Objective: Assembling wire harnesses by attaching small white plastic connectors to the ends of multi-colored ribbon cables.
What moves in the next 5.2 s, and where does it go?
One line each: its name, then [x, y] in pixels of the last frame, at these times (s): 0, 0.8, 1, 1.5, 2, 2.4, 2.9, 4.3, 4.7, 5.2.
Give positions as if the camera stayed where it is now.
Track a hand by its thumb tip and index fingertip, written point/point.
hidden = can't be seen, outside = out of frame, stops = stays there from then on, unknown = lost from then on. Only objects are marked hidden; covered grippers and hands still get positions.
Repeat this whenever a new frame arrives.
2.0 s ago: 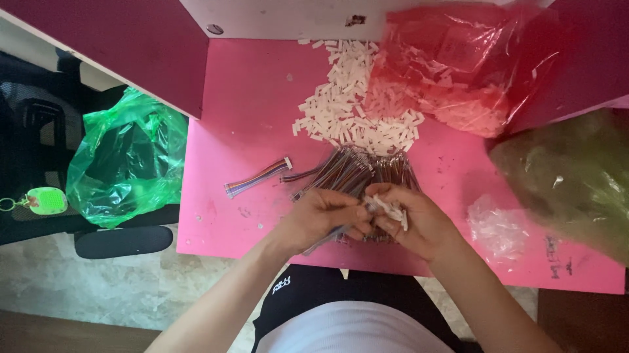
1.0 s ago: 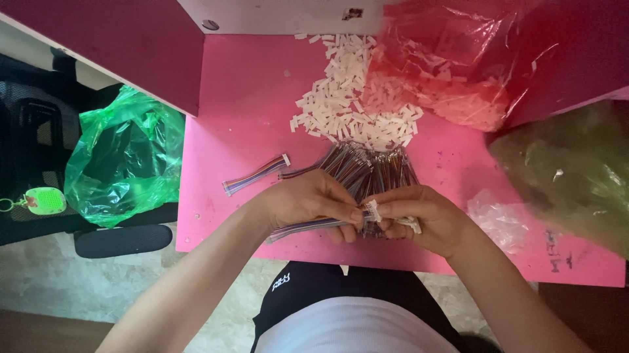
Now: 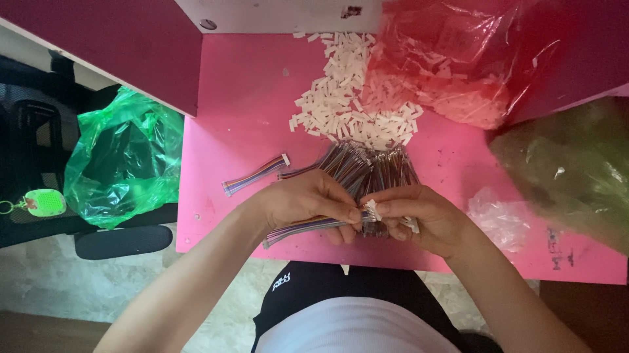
multi-colored ribbon cable: [313, 226] [310, 223] [312, 224] [314, 221] [313, 224] [320, 223] [331, 216] [249, 166] stops
multi-colored ribbon cable: hidden hidden hidden hidden hidden hidden hidden hidden [343, 199] [353, 174]
small white plastic connector: [372, 210] [368, 205] [370, 208] [368, 199] [367, 202] [367, 202] [366, 201] [273, 144] stops
handful of white plastic connectors: [410, 224] [410, 219] [412, 223] [400, 199] [397, 203] [397, 203] [395, 204] hidden hidden hidden
left hand: [357, 216]/[357, 225] [357, 211]/[357, 221] [358, 215]/[357, 223] [356, 213]/[355, 222] [355, 217]/[348, 227] [355, 209]/[355, 221] [351, 208]/[352, 217] [307, 185]/[298, 172] [330, 214]/[331, 215] [358, 211]/[369, 212]
right hand: [384, 207]/[368, 202] [380, 205]/[368, 198] [381, 208]/[369, 201] [371, 208]/[366, 202] [371, 212]/[366, 206] [371, 210]/[365, 203] [370, 206]/[364, 202] [394, 182]/[384, 191] [350, 214]/[351, 230] [365, 222]/[362, 230]

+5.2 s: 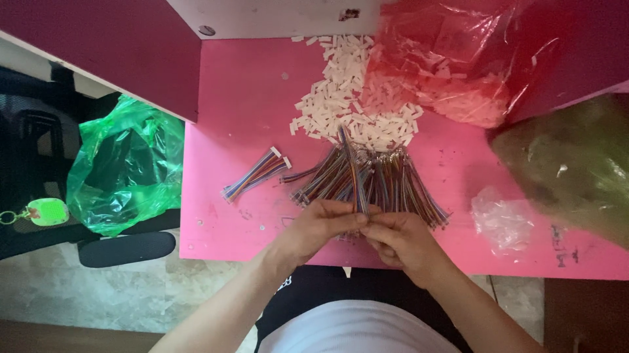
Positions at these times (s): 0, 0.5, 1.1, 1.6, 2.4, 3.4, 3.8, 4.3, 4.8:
multi-colored ribbon cable: [355, 178] [350, 197] [350, 236] [343, 235] [329, 240] [322, 237] [315, 233] stops
handful of white plastic connectors: hidden hidden hidden hidden [400, 216] [401, 223] [407, 225] stops
left hand: [361, 215]/[371, 216] [339, 151]/[355, 152] [374, 205]/[381, 210] [370, 198]/[383, 208] [363, 214]/[370, 221] [366, 224]/[368, 233] [360, 225]/[361, 234] stops
right hand: [368, 225]/[365, 234] [369, 245]/[372, 257] [390, 176]/[398, 202] [386, 176]/[383, 199] [388, 196]/[375, 189] [387, 212]/[370, 205] [389, 216]/[375, 208] stops

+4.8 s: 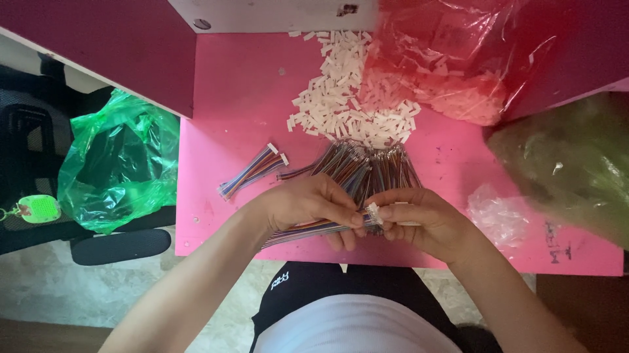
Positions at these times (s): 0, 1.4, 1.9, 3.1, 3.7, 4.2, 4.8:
multi-colored ribbon cable: [313, 229] [310, 228] [312, 229] [312, 231] [318, 215] [308, 201] [305, 200]
small white plastic connector: [374, 213] [371, 211] [369, 210] [360, 215] [359, 206] [364, 202] [356, 198]
handful of white plastic connectors: [406, 222] [404, 204] [402, 202] [385, 213] [386, 205] [394, 222] [397, 216]
left hand: [360, 221]/[359, 231] [358, 222]/[357, 229] [359, 222]/[357, 229] [355, 222]/[342, 231] [351, 218]/[341, 223] [350, 215]/[347, 204] [339, 209]/[349, 198]
right hand: [386, 210]/[373, 204] [381, 210]/[369, 201] [377, 212]/[369, 203] [361, 219]/[357, 215] [366, 208]/[361, 204] [373, 198]/[367, 197] [367, 196]/[359, 197]

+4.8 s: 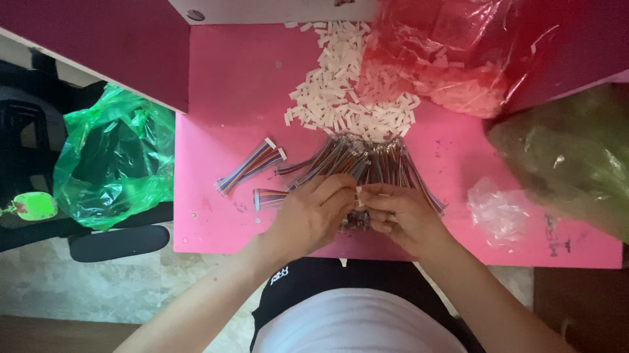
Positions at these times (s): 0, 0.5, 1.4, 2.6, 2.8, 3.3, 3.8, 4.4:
multi-colored ribbon cable: [307, 198] [245, 167] stops
multi-colored ribbon cable: hidden hidden [337, 190] [352, 202] [353, 233] [342, 224] [327, 232] [321, 232]
small white plastic connector: [359, 196] [279, 161] stops
small white plastic connector: hidden hidden hidden hidden hidden hidden [378, 190] [378, 211]
handful of white plastic connectors: [399, 214] [402, 210] [355, 235] hidden hidden hidden [400, 218] [408, 228]
left hand: [341, 207]/[351, 196] [314, 212]/[302, 195] [313, 205]/[307, 190] [345, 160]/[357, 163] [379, 197]/[381, 205] [369, 192]/[376, 200] [362, 209]/[371, 215] [362, 222]/[366, 229]
right hand: [369, 194]/[361, 195] [389, 188]/[377, 187] [340, 214]/[332, 224] [379, 233]/[377, 237] [391, 176]/[384, 191] [375, 178]/[369, 181] [386, 198]/[372, 188] [391, 213]/[377, 207]

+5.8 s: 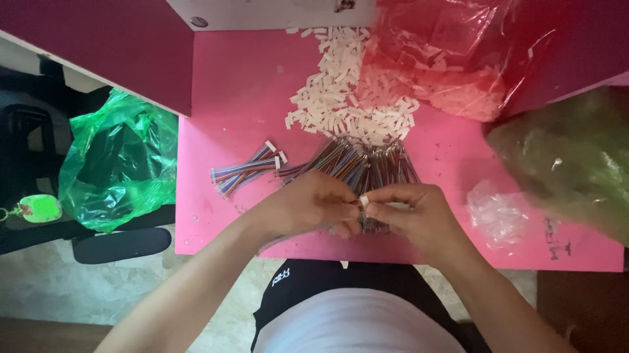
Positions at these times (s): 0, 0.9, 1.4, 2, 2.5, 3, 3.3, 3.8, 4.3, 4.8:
multi-colored ribbon cable: [310, 225] [320, 215] [241, 176] [235, 167] stops
multi-colored ribbon cable: hidden hidden hidden hidden [330, 170] [336, 171] [330, 173] [345, 206] [349, 231] [350, 223]
small white plastic connector: [364, 202] [363, 204] [275, 164] [267, 153] stops
left hand: [354, 217]/[354, 225] [349, 213]/[339, 212] [275, 171]/[276, 171] [295, 165]/[293, 169] [342, 206]/[352, 204] [350, 203]/[359, 200] [346, 193]/[357, 193] [338, 161]/[350, 159] [374, 198]/[377, 204] [369, 193]/[379, 203]
right hand: [369, 212]/[364, 204] [368, 205]/[361, 199] [374, 201]/[367, 204] [355, 198]/[342, 207] [342, 217]/[341, 225] [350, 224]/[346, 226] [351, 224]/[357, 236] [364, 244]/[365, 257] [386, 178]/[369, 185] [392, 175]/[373, 182]

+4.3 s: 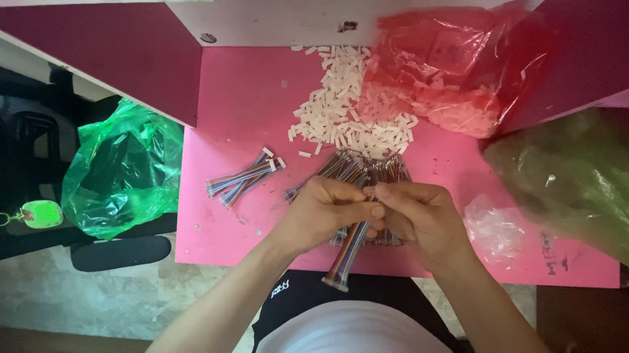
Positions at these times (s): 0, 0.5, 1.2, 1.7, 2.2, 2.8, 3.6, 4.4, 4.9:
multi-colored ribbon cable: [352, 242] [352, 235] [339, 243] [323, 243] [318, 241] [317, 238] [320, 235] [323, 230] [326, 221]
small white plastic connector: hidden hidden [377, 207] [376, 222] [377, 222] [376, 222] [370, 221] [365, 222] [367, 214]
left hand: [376, 211]/[379, 216] [371, 205]/[381, 214] [364, 225]/[372, 229] [360, 231]/[365, 239] [360, 231]/[360, 239] [362, 230]/[360, 237] [361, 232]/[354, 240] [352, 226]/[343, 237] [352, 222]/[340, 224]
right hand: [388, 190]/[371, 197] [394, 188]/[375, 194] [391, 208]/[371, 205] [389, 218]/[375, 219] [388, 219]/[374, 218] [385, 223]/[373, 216] [376, 228]/[371, 220] [367, 228]/[363, 221] [371, 217]/[364, 211]

